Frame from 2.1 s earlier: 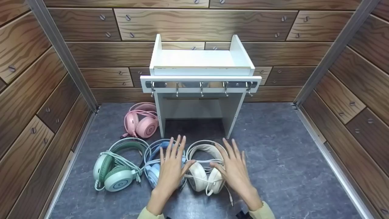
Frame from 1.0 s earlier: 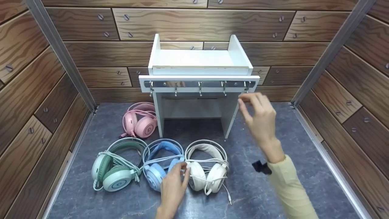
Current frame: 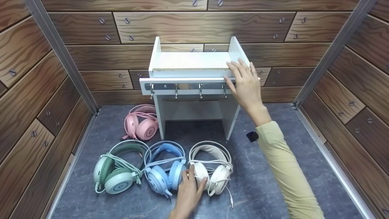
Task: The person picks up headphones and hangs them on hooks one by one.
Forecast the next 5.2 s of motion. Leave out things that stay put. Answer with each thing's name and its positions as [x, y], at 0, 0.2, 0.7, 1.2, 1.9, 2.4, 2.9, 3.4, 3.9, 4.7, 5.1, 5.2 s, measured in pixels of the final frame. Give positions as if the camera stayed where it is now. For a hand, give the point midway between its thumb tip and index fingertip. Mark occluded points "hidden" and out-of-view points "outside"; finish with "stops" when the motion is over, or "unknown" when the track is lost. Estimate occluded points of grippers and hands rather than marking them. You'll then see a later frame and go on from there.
white headphones: [210, 168] [212, 168] [212, 167] [214, 167] [215, 168] [216, 166] [215, 159] [210, 152] [201, 148] [188, 144] [173, 140] [170, 139]
left hand: [205, 172] [206, 171] [202, 168] [204, 167] [208, 170] [207, 170] [206, 167] [200, 164] [192, 162] [180, 160] [166, 158] [163, 157]

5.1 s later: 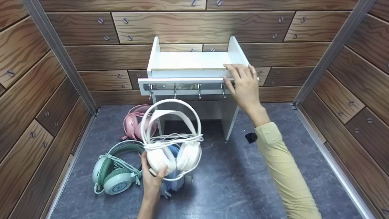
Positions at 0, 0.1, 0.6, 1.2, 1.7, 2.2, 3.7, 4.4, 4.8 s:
white headphones: [172, 141] [168, 139] [154, 133] [155, 132] [156, 129] [154, 125] stops
left hand: [165, 159] [162, 158] [150, 153] [151, 150] [154, 143] [149, 138] [137, 141] [143, 157] [153, 169]

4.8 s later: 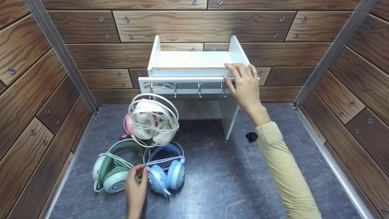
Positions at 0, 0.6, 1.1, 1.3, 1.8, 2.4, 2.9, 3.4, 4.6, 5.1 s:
blue headphones: [165, 168] [165, 168] [164, 168] [164, 168] [166, 168] [170, 167] [183, 169] [192, 168] [186, 156] [178, 147]
left hand: [153, 168] [158, 174] [158, 176] [158, 176] [161, 175] [164, 176] [176, 177] [184, 177] [177, 173] [171, 167]

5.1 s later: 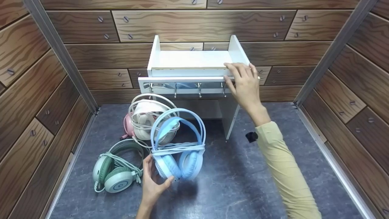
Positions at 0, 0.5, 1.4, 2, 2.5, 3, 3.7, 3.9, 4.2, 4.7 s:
blue headphones: [178, 147] [175, 134] [179, 131] [180, 126] stops
left hand: [171, 167] [169, 155] [172, 152] [174, 146] [173, 145] [168, 144] [144, 150] [133, 150] [112, 152] [111, 162]

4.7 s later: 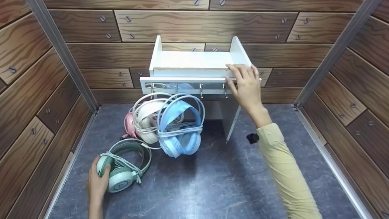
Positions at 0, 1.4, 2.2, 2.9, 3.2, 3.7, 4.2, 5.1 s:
green headphones: [123, 166] [130, 172] [133, 173] [132, 175] [127, 173] [114, 170] [107, 165] [123, 162]
left hand: [111, 161] [111, 170] [122, 174] [121, 180] [118, 181] [107, 182] [102, 182] [115, 178]

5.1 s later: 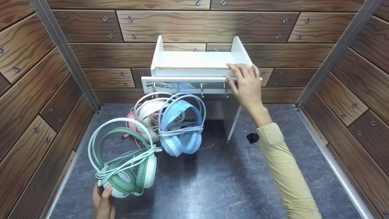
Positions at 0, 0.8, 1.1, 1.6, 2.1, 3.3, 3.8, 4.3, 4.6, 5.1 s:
green headphones: [125, 160] [147, 157] [156, 156] [172, 154] [182, 148] [202, 134] [203, 133] [205, 131] stops
left hand: [117, 177] [136, 171] [144, 169] [157, 164] [166, 159] [190, 146] [194, 147] [201, 148] [203, 147] [205, 146]

